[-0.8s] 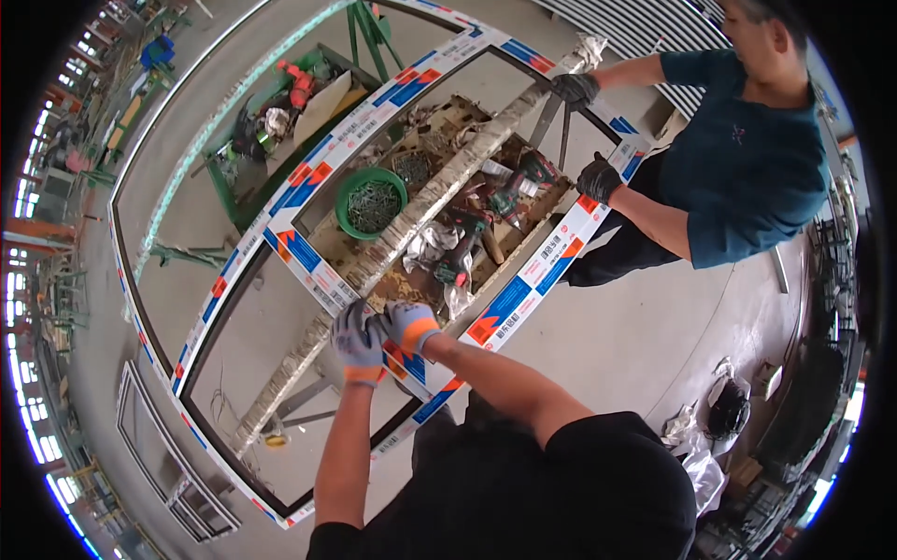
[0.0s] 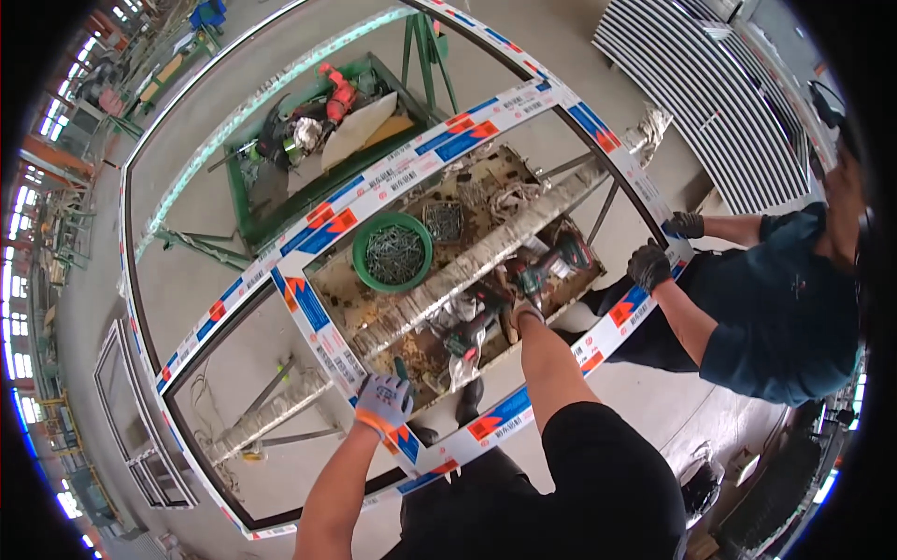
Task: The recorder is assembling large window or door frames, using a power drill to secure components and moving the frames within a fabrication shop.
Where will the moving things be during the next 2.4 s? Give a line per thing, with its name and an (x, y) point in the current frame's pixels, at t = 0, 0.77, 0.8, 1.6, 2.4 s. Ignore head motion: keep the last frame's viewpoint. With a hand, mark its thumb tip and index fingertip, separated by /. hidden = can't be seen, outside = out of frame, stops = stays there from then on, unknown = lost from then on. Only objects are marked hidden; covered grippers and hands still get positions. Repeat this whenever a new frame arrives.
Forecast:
wooden-handled mallet: hidden (516, 260) (515, 259) (412, 326) (299, 281)
left hand: (400, 402)/(391, 389) (401, 395)/(393, 384) (401, 395)/(394, 383) (411, 386)/(406, 381) (417, 389)/(408, 381)
right hand: (496, 314)/(501, 303) (499, 281)/(503, 283) (497, 276)/(499, 280) (430, 390)/(436, 384) (336, 317)/(355, 304)

